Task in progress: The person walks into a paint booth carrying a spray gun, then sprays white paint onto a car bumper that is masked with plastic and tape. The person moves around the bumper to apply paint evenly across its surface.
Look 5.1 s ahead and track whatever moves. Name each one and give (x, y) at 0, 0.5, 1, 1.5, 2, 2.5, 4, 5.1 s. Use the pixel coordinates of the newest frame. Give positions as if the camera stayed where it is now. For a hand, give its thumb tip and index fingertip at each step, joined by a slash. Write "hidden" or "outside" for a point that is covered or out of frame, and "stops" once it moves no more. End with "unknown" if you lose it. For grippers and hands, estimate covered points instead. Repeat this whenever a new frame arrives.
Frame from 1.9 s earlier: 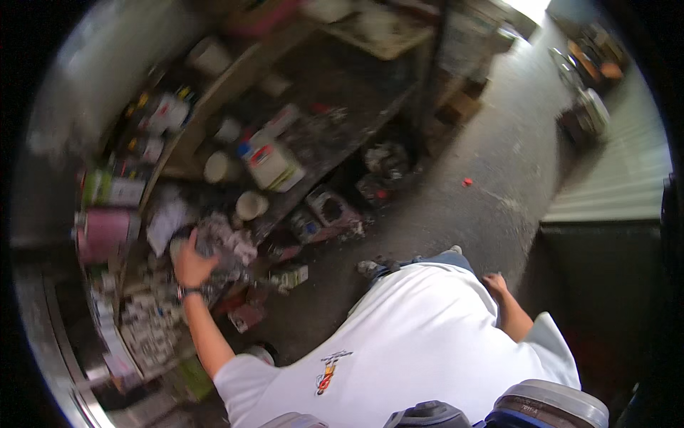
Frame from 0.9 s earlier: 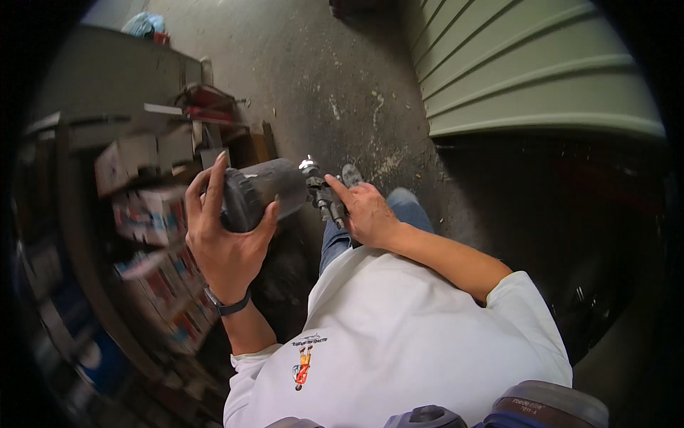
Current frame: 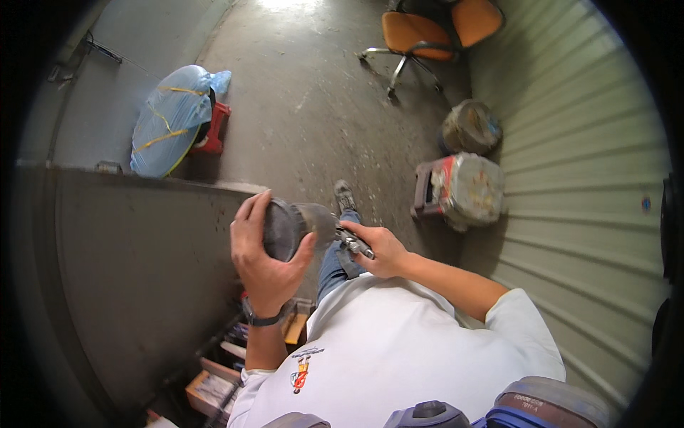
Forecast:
gravity-feed spray gun with grey cup: (318, 226) (306, 33) outside outside outside outside outside (155, 7)
left hand: (310, 234)/(272, 193) (303, 15)/outside outside outside outside unknown
right hand: (352, 256)/(342, 224) (335, 73)/(323, 55) outside outside outside outside outside outside/(164, 3)

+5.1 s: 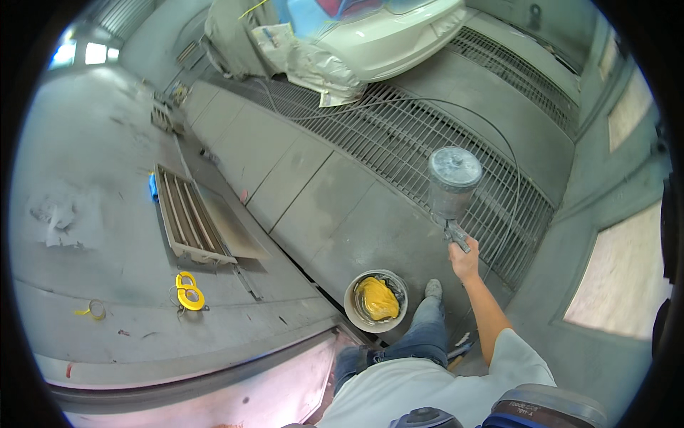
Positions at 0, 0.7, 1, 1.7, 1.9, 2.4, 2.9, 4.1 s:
gravity-feed spray gun with grey cup: (451, 201) (368, 248) (362, 288) (384, 287) (388, 295) (401, 292) (411, 272) (490, 11)
grey metal booth door: (160, 422) (256, 395) (313, 383) stops
grey air hose with green coupler: (470, 110) (470, 110) (470, 110) (470, 110) (470, 110) (469, 309) (494, 275) (518, 54)
left hand: (210, 420)/(203, 418) outside (323, 421)/(315, 419) (399, 304)/(404, 304) (404, 312)/(403, 313) (414, 305)/(410, 312) (429, 294)/(426, 299) (470, 15)/(498, 46)
right hand: (450, 246)/(447, 231) (405, 263)/(387, 245) (401, 306)/(387, 279) (450, 333)/(450, 331) (438, 346)/(435, 347) (453, 332)/(454, 336) (469, 335)/(473, 331) (461, 73)/(487, 54)

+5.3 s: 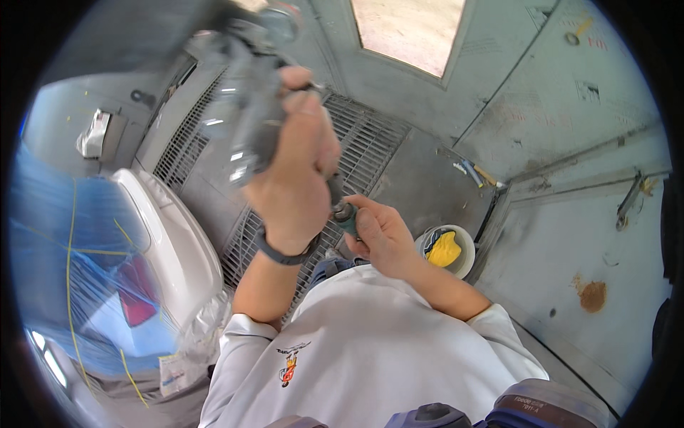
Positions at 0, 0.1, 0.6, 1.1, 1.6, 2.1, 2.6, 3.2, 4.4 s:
gravity-feed spray gun with grey cup: (219, 48) (255, 77) (385, 144) (379, 153) (379, 152) (353, 162) (344, 171) (363, 96) (199, 310)
grey air hose with green coupler: (342, 214) (370, 205) (259, 198) (260, 205) (271, 203) (265, 212) (263, 209) (316, 257) (239, 383)
left hand: (309, 105)/(306, 75) (338, 126)/(336, 106) (376, 207)/(374, 202) (382, 193)/(384, 207) (393, 200)/(386, 212) (387, 217)/(381, 218) (381, 221)/(373, 219) (393, 287)/(392, 268) (290, 374)/(289, 378)
right hand: (350, 215)/(331, 196) (348, 212)/(348, 169) (390, 200)/(392, 167) (394, 196)/(396, 178) (397, 194)/(396, 175) (372, 209)/(373, 173) (366, 214)/(365, 179) (374, 142)/(357, 128) (218, 340)/(214, 312)

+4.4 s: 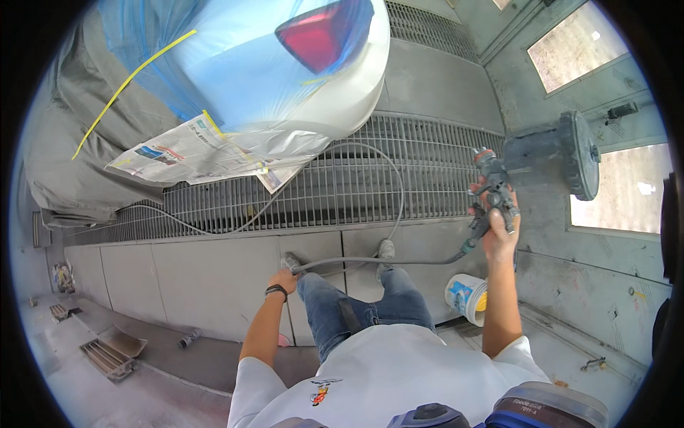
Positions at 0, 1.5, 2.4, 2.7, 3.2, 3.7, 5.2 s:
gravity-feed spray gun with grey cup: (515, 171) (373, 156) (417, 128) (376, 155) (426, 127) (375, 153) (394, 128)
grey air hose with green coupler: (379, 260) (315, 226) (337, 212) (329, 229) (350, 214) (338, 227) (347, 224)
left hand: (300, 275)/(289, 277) (244, 226)/(236, 219) (276, 226)/(268, 220) (274, 225)/(268, 214) (303, 220)/(297, 212) (291, 220)/(286, 208) (302, 218)/(299, 207)
right hand: (499, 210)/(496, 182) (379, 170)/(365, 163) (415, 143)/(404, 133) (386, 171)/(374, 164) (428, 144)/(418, 134) (383, 170)/(375, 161) (401, 146)/(391, 138)

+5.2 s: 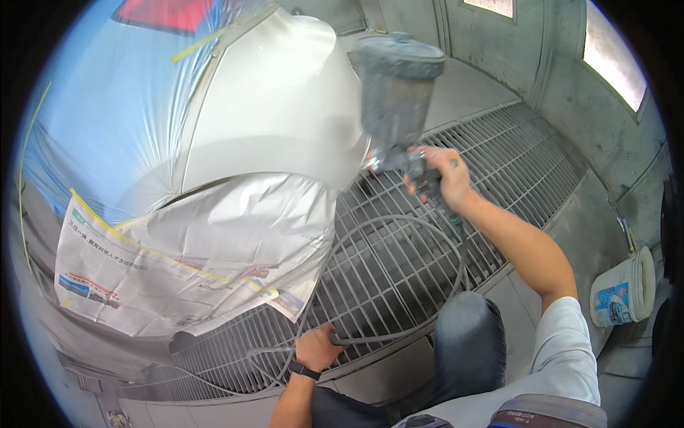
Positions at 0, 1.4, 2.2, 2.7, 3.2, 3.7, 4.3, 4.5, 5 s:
gravity-feed spray gun with grey cup: (398, 131) (445, 74) (320, 174) (443, 29) (385, 57) (261, 137) outside (326, 12) outside
grey air hose with green coupler: (411, 331) (417, 321) (390, 344) (394, 322) (384, 353) (371, 352) (385, 319) (382, 338) (385, 313)
left hand: (343, 346)/(331, 332) (354, 339)/(342, 325) (337, 344)/(330, 333) (332, 339)/(326, 330) (330, 328)/(327, 326) (326, 329)/(324, 326) (326, 326)/(323, 318) stops
right hand: (426, 148)/(404, 152) (465, 96)/(442, 103) (354, 199)/(343, 186) (467, 49)/(449, 69) (412, 86)/(405, 112) (289, 144)/(292, 154) outside/(431, 18) (360, 3)/(356, 31) outside/(400, 0)

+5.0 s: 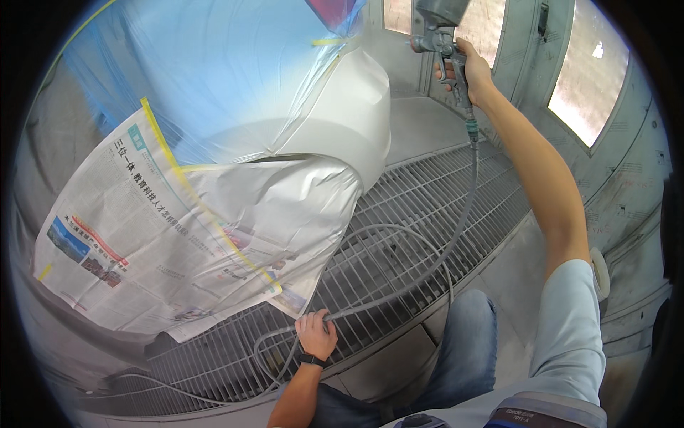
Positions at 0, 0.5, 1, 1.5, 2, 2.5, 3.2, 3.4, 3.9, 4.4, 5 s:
gravity-feed spray gun with grey cup: (440, 30) (313, 104) (267, 226) (347, 243) (375, 246) (510, 180) (528, 244) (527, 238) (539, 149) (434, 58) (379, 64)
grey air hose with green coupler: (411, 286) (400, 309) (397, 320) (402, 332) (413, 316) (472, 329) (498, 350) (498, 350) (542, 279) (517, 200) (506, 168)
left hand: (329, 321)/(326, 312) (316, 319)/(316, 312) (325, 331)/(325, 325) (333, 346)/(332, 340) (343, 366)/(339, 358) (335, 408)/(318, 411) outside outside (444, 390)/(432, 405) (480, 351)/(469, 366) (545, 273)/(551, 284)
right hand: (458, 38)/(442, 51) (376, 160)/(364, 109) (333, 229)/(295, 202) (380, 247)/(366, 228) (408, 249)/(394, 228) (530, 196)/(517, 184) (545, 255)/(528, 257) (545, 254)/(527, 257) (562, 157)/(542, 163) (463, 57)/(446, 75) (408, 62)/(396, 81)

